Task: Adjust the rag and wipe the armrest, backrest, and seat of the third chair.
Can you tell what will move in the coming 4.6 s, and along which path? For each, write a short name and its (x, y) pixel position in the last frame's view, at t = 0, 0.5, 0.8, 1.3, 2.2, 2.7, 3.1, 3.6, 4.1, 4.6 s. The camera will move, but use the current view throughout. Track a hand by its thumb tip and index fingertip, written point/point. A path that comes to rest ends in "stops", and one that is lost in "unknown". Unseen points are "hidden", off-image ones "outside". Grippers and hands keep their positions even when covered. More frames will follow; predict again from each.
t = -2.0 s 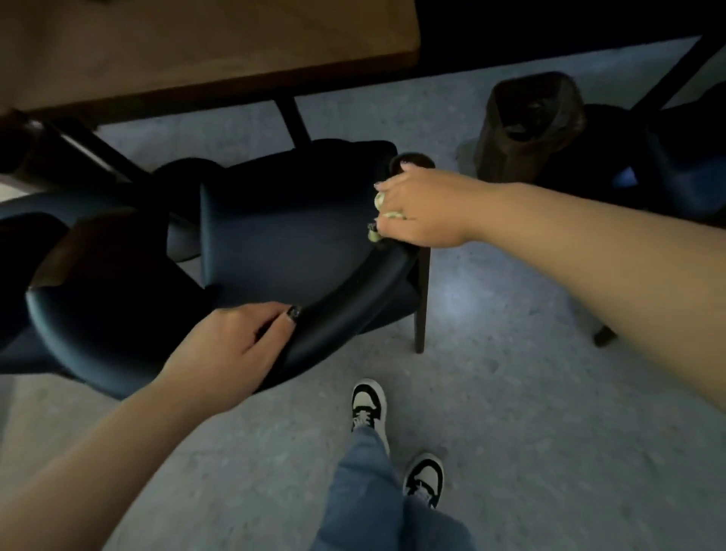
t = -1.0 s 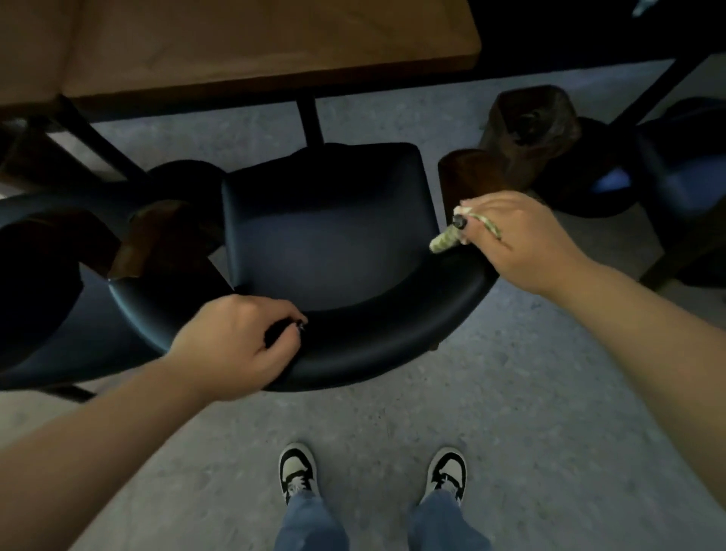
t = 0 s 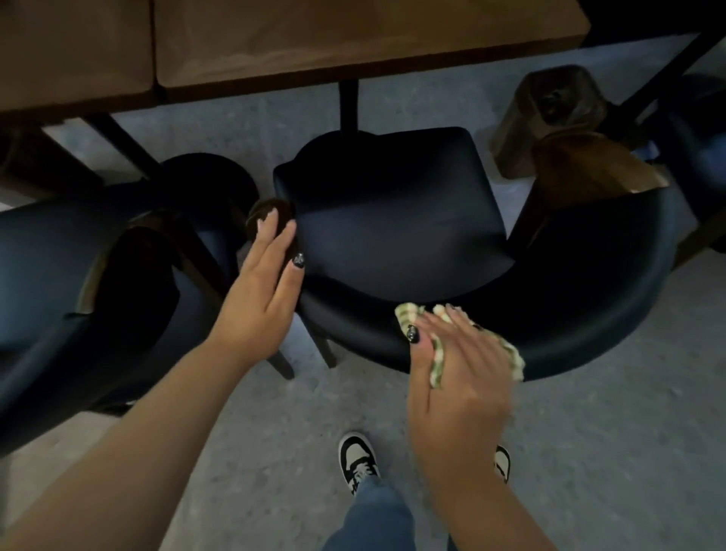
green and white checked rag: (442, 332) (312, 276) (305, 275) (262, 252) (229, 217) (246, 234) (260, 250) (282, 202) (331, 269) (317, 252)
left hand: (298, 258)/(293, 223) (250, 248)/(253, 216) (278, 233)/(301, 244) (246, 261)/(288, 244) (243, 269)/(266, 250) (235, 274)/(253, 255) (237, 275)/(255, 260) (254, 255)/(275, 251) (270, 237)/(275, 243) (267, 239)/(271, 243)
right hand: (429, 331)/(427, 317) (264, 261)/(279, 261) (308, 306)/(305, 280) (276, 268)/(256, 231) (240, 211)/(226, 217) (249, 255)/(257, 241) (256, 239)/(279, 242) (292, 204)/(281, 214) (329, 254)/(325, 273) (326, 262)/(336, 275)

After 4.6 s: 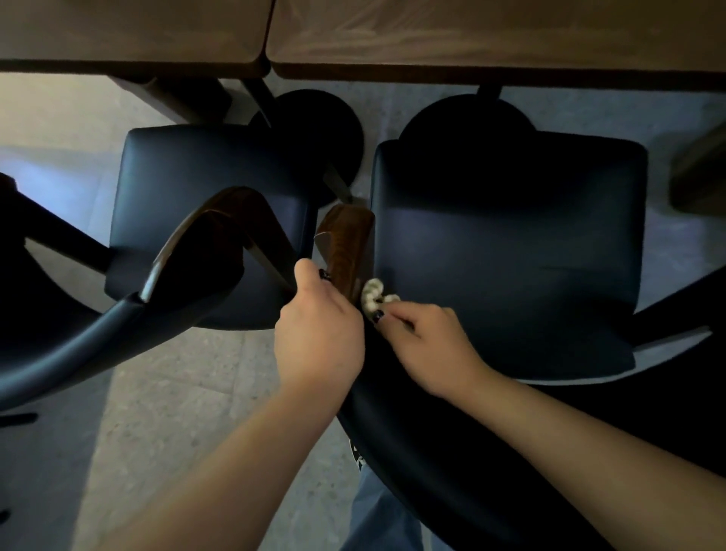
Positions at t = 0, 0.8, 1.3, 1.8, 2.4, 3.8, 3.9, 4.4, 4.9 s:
green and white checked rag: (375, 298) (424, 337) (390, 300) (405, 346) (381, 331) (557, 492) (603, 492) outside (640, 343)
left hand: (322, 278)/(324, 284) (320, 276)/(321, 283) (326, 270)/(327, 277) (330, 267)/(346, 280) (330, 270)/(345, 280) (376, 373)/(309, 329) (381, 367)/(311, 326) (365, 307)/(307, 305) (361, 301)/(326, 303)
right hand: (381, 313)/(387, 331) (412, 287)/(395, 322) (389, 300)/(393, 325) (413, 323)/(407, 351) (371, 320)/(365, 347) (597, 526)/(556, 505) (653, 523)/(598, 493) outside (650, 343)/(662, 341)

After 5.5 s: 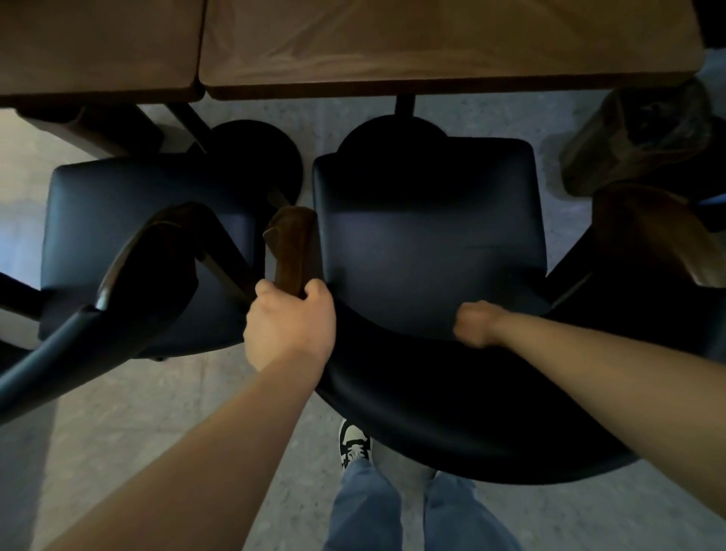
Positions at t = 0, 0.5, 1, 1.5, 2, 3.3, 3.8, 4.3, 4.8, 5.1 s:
green and white checked rag: (425, 284) (329, 281) (517, 323) (589, 299) (515, 359) (409, 333) (393, 324) (366, 311) (570, 287) (552, 310)
left hand: (304, 278)/(285, 289) (302, 279)/(283, 290) (303, 277)/(284, 291) (303, 276)/(283, 291) (288, 266)/(278, 287) stops
right hand: (457, 324)/(463, 328) (326, 280)/(324, 288) (524, 322)/(529, 326) (612, 295)/(577, 300) (521, 367)/(512, 368) (383, 308)/(397, 321) (404, 332)/(408, 338) (380, 322)/(376, 327) (576, 283)/(582, 284) (553, 332)/(545, 324)

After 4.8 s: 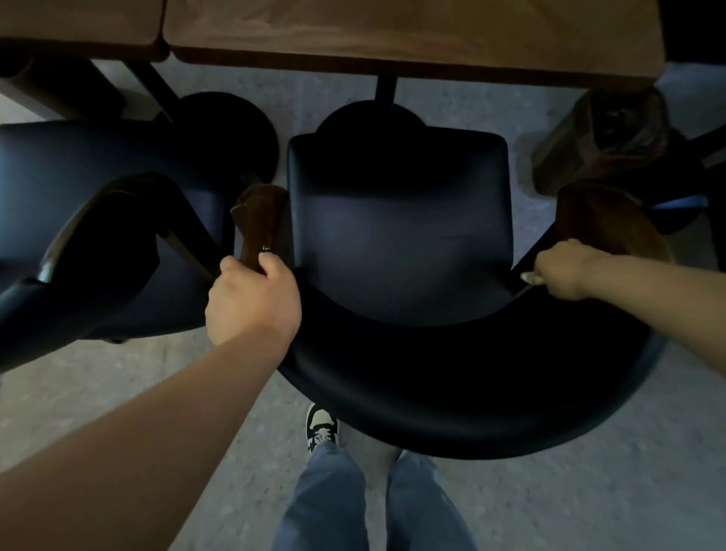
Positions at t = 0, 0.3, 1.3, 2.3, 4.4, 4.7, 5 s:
green and white checked rag: (532, 278) (514, 300) (371, 330) (289, 324) (281, 314) (263, 287) (254, 281)
left hand: (254, 250)/(245, 269) (256, 250)/(246, 269) (256, 249)/(252, 253) (259, 288)/(301, 279) (232, 250)/(262, 254) (204, 232)/(253, 255) (214, 219)/(228, 248)
right hand: (537, 275)/(543, 276) (514, 320)/(507, 313) (372, 333)/(380, 337) (281, 332)/(279, 323) (274, 340)/(274, 310) (256, 307)/(242, 279) (256, 308)/(258, 278)

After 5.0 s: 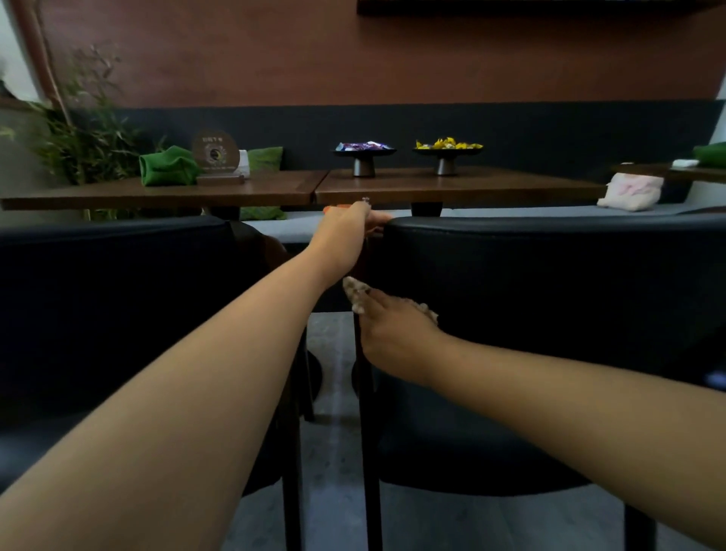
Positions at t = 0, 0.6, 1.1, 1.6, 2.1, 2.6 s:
green and white checked rag: (369, 296) (382, 328) (424, 243) (418, 351) (437, 291) (503, 240)
left hand: (361, 203)/(367, 224) (366, 211)/(394, 222) (368, 228)/(397, 245) (370, 223)/(391, 233) (369, 227)/(396, 237) (470, 168)/(491, 193)
right hand: (368, 328)/(367, 310) (407, 372)/(393, 355) (442, 269)/(425, 249) (436, 385)/(429, 380) (465, 322)/(447, 309) (507, 279)/(487, 251)

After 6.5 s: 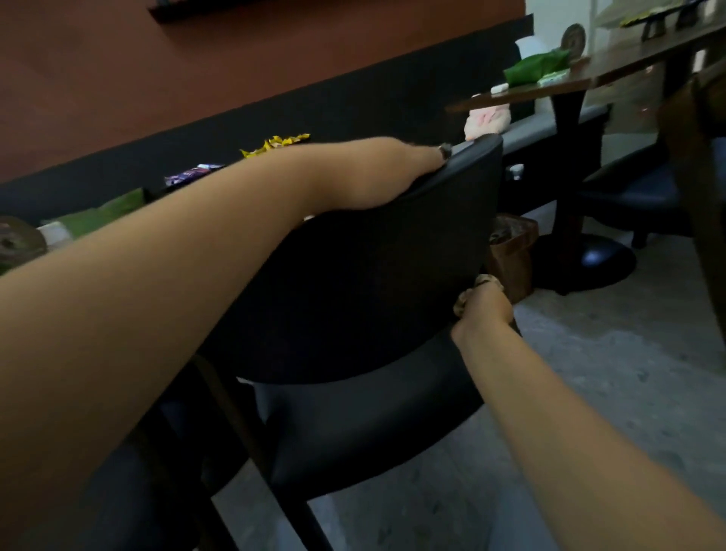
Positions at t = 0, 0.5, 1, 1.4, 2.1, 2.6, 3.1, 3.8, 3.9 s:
green and white checked rag: hidden (364, 374) (236, 411) (345, 320) (509, 182) (504, 206) (506, 160) (445, 308) (452, 297)

